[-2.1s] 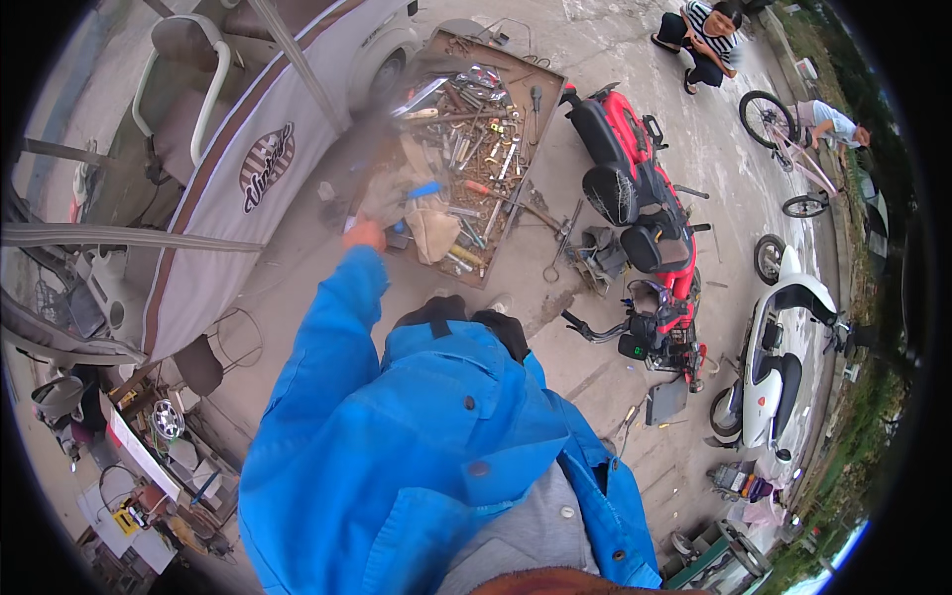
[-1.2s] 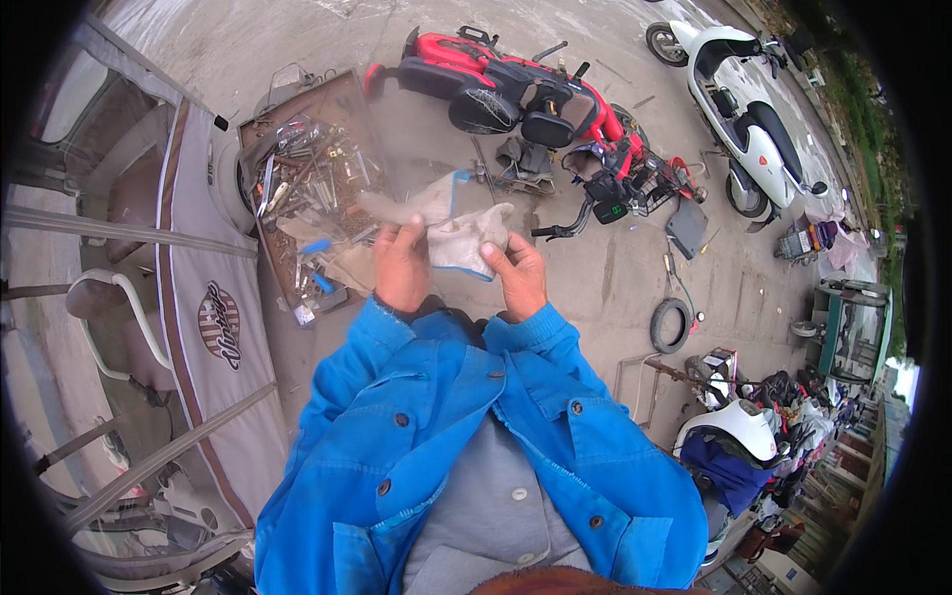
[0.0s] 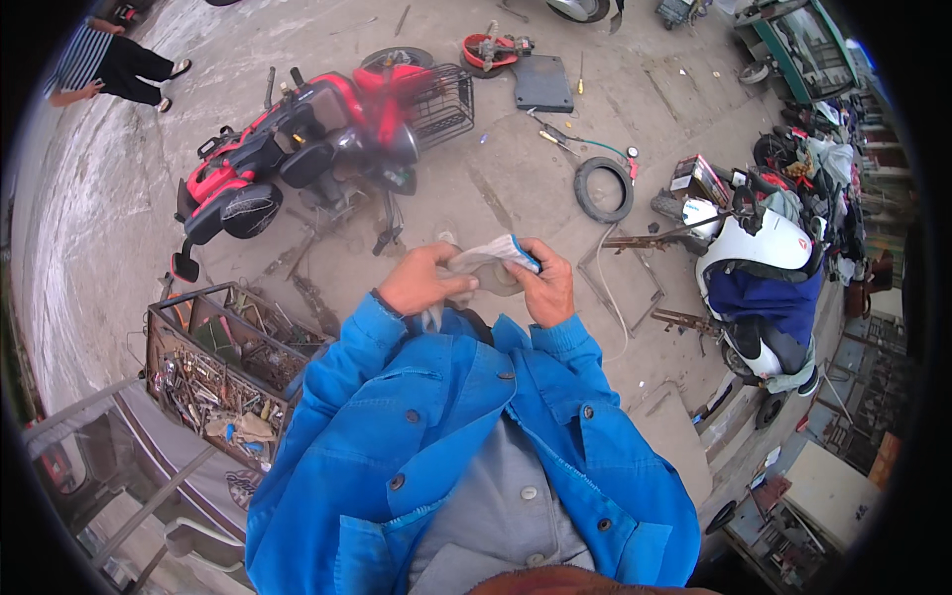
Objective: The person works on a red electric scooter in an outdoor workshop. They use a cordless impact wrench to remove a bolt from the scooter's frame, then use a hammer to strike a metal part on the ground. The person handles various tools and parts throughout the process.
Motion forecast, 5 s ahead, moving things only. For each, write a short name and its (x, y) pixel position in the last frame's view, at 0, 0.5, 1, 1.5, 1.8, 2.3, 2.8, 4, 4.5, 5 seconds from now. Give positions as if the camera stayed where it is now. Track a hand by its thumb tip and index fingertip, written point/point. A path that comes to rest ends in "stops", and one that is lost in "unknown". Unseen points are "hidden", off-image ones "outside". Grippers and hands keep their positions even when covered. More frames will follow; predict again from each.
white work glove with blue cuff: (498, 260) (593, 174) (559, 133) (534, 129) (522, 123) (538, 107) (522, 122) (563, 92) (569, 56) outside
left hand: (467, 278)/(463, 265) (536, 185)/(524, 158) (518, 121)/(499, 124) (535, 124)/(528, 128) (529, 127)/(515, 125) (544, 138)/(536, 127) (552, 126)/(545, 112) (583, 109)/(593, 94) (585, 48)/(580, 40) outside
right hand: (505, 268)/(506, 242) (621, 154)/(602, 148) (579, 111)/(564, 116) (565, 120)/(555, 106) (555, 159)/(548, 149) (553, 101)/(543, 93) (523, 116)/(510, 118) (538, 89)/(534, 80) (550, 79)/(545, 61) (533, 6)/outside

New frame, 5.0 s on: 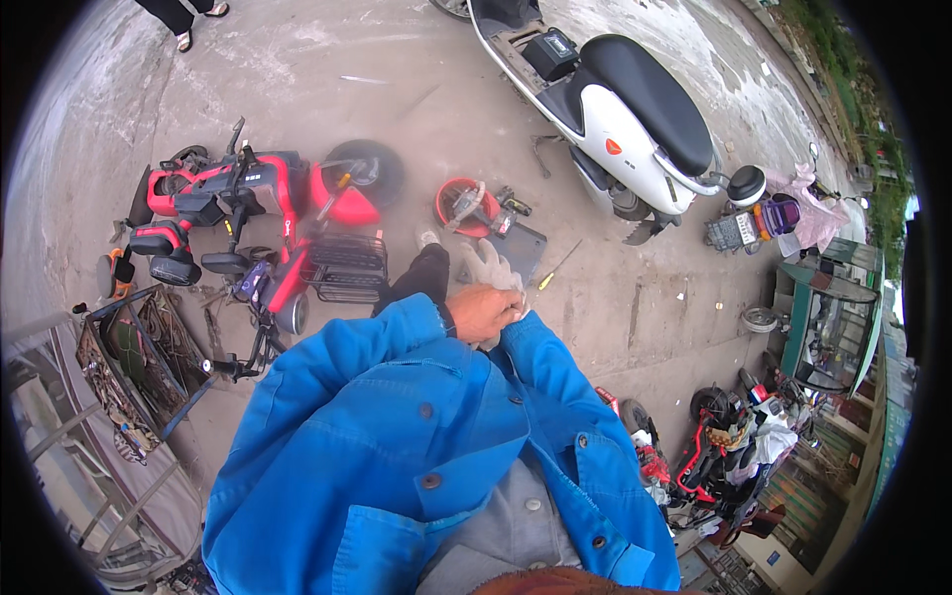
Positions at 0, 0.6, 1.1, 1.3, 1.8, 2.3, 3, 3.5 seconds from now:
white work glove with blue cuff: hidden (445, 152) (442, 59) (451, 28) outside outside (312, 31) (266, 39)
left hand: (516, 317)/(513, 313) (432, 153)/(429, 124) (461, 59)/(431, 59) (510, 28)/(472, 11) outside (464, 0)/outside (322, 17)/(312, 17) (260, 33)/(257, 35)
right hand: (465, 278)/(467, 251) (486, 132)/(459, 141) (481, 40)/(475, 31) (491, 16)/(476, 22) outside outside (315, 6)/(304, 13) (281, 13)/(273, 25)

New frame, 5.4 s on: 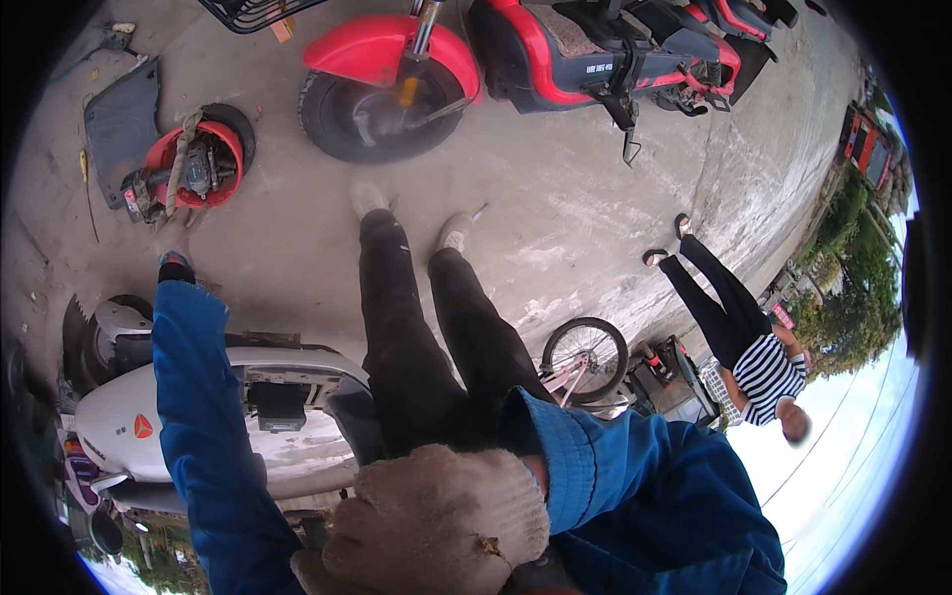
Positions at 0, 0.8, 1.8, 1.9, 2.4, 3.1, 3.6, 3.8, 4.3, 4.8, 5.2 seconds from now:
red bucket of sockets with wrapped handle: (198, 164) (288, 195) (408, 226) (427, 216) (515, 198) (480, 193) (454, 188) stops
cordless impact wrench: (176, 176) (269, 207) (405, 243) (429, 231) (535, 213) (499, 223) (495, 212) stops
black scooter kickstand: (629, 143) (629, 143) (629, 143) (629, 143) (629, 143) (629, 143) (629, 143) (629, 143) (623, 121) stops
left hand: (179, 209)/(178, 205) (288, 219)/(282, 220) (363, 249)/(367, 251) (381, 239)/(386, 240) (486, 218)/(489, 215) (475, 241)/(467, 226) (534, 239)/(532, 239) (583, 216)/(581, 204) (619, 137)/(604, 122) stops
right hand: (364, 575)/(365, 554) (539, 445)/(535, 434) (576, 337)/(571, 329) (579, 304)/(574, 298) (589, 260)/(584, 253) (567, 209)/(561, 197) (569, 199)/(562, 194) (576, 198)/(570, 193) (585, 207)/(579, 196) (604, 217)/(596, 207) (610, 227)/(601, 214)

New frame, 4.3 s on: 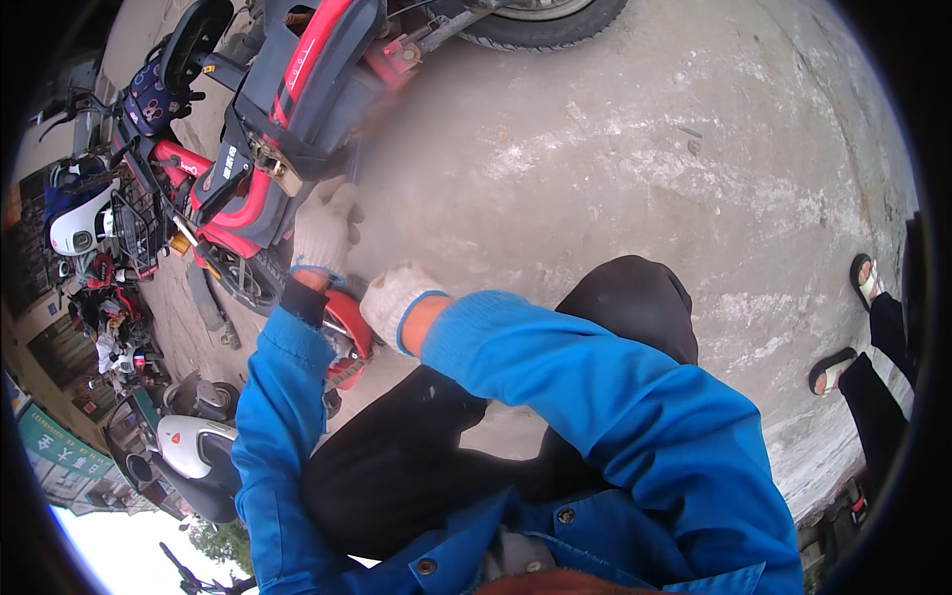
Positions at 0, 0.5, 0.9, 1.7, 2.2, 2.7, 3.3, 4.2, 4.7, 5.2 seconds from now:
black scooter kickstand: (351, 161) (350, 160) (349, 164) (350, 184) (378, 162) (393, 137) (409, 125) (435, 99) (434, 124) (427, 141)
left hand: (350, 189)/(348, 184) (345, 187)/(345, 182) (340, 185)/(341, 185) (360, 202)/(375, 210) (427, 213)/(395, 187) (461, 191)/(399, 163) (470, 164)/(427, 142) (504, 150)/(470, 122) (482, 166)/(443, 132) (462, 186)/(427, 143)
right hand: (389, 330)/(387, 314) (393, 341)/(388, 326) (384, 359)/(377, 337) (438, 326)/(452, 314) (482, 296)/(485, 283) (489, 295)/(489, 280) (497, 289)/(492, 269) (525, 255)/(516, 225) (565, 120)/(572, 86) (581, 108)/(584, 61)

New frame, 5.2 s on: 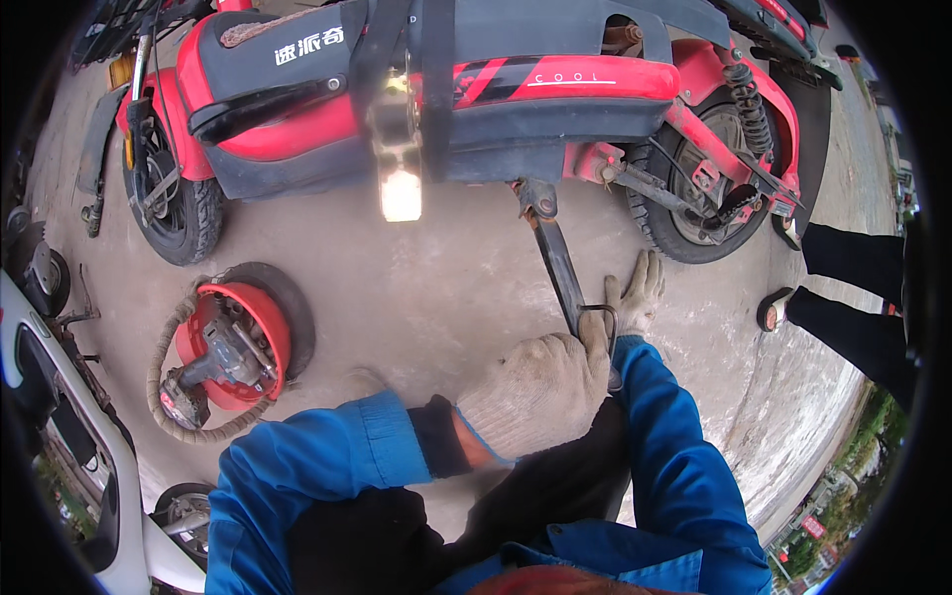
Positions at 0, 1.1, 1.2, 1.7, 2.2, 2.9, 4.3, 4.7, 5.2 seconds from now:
black scooter kickstand: (565, 283) (528, 285) (532, 284) (537, 284) (540, 286) (538, 284) (530, 273) (542, 274) (523, 273)
left hand: (578, 364)/(590, 311) (512, 379)/(526, 320) (516, 378)/(534, 320) (526, 387)/(542, 318) (538, 386)/(544, 315) (529, 386)/(542, 318) (514, 369)/(513, 303) (531, 357)/(526, 304) (278, 444)/(274, 440)
right hand: (611, 280)/(646, 252) (606, 281)/(641, 253) (606, 282)/(641, 254) (609, 281)/(644, 253) (609, 281)/(644, 253) (609, 280)/(644, 253) (614, 276)/(645, 250) (620, 266)/(648, 244) (625, 259)/(651, 239)

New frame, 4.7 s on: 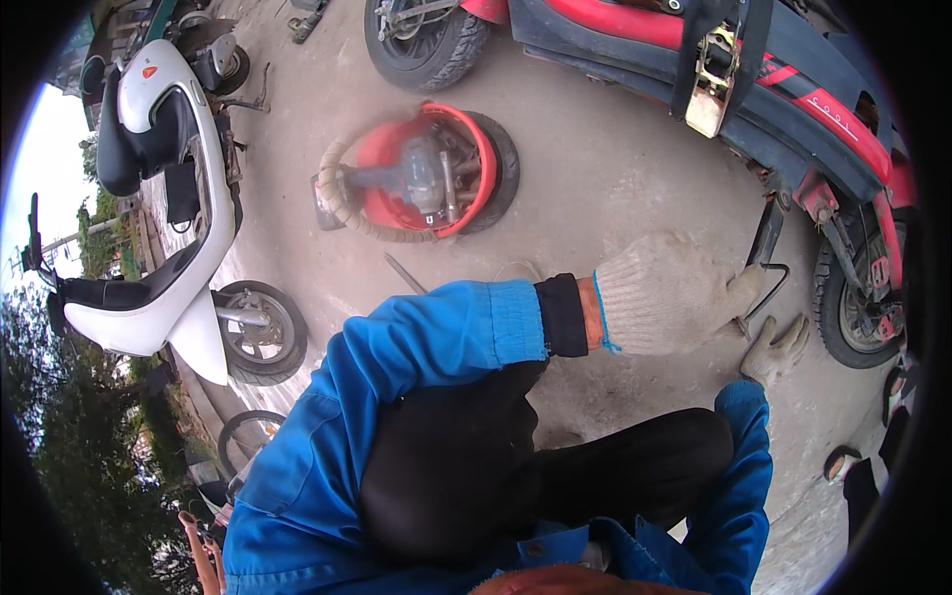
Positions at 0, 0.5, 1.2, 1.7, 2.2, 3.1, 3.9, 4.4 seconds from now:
cordless impact wrench: (390, 178) (390, 178) (403, 190) (407, 325) (587, 289) (646, 308) stops
left hand: (721, 321)/(742, 270) (420, 278)/(419, 273) (378, 221)/(368, 209) (422, 335)/(412, 320) (533, 311)/(525, 290) (415, 173)/(408, 163) (409, 207)/(405, 206) (395, 259)/(397, 255)
right hand: (777, 320)/(806, 315) (782, 317)/(809, 313) (790, 319)/(813, 313) (604, 347)/(613, 306) (548, 296)/(569, 271) (620, 306)/(633, 312) (612, 305)/(628, 304) (609, 302)/(623, 299)

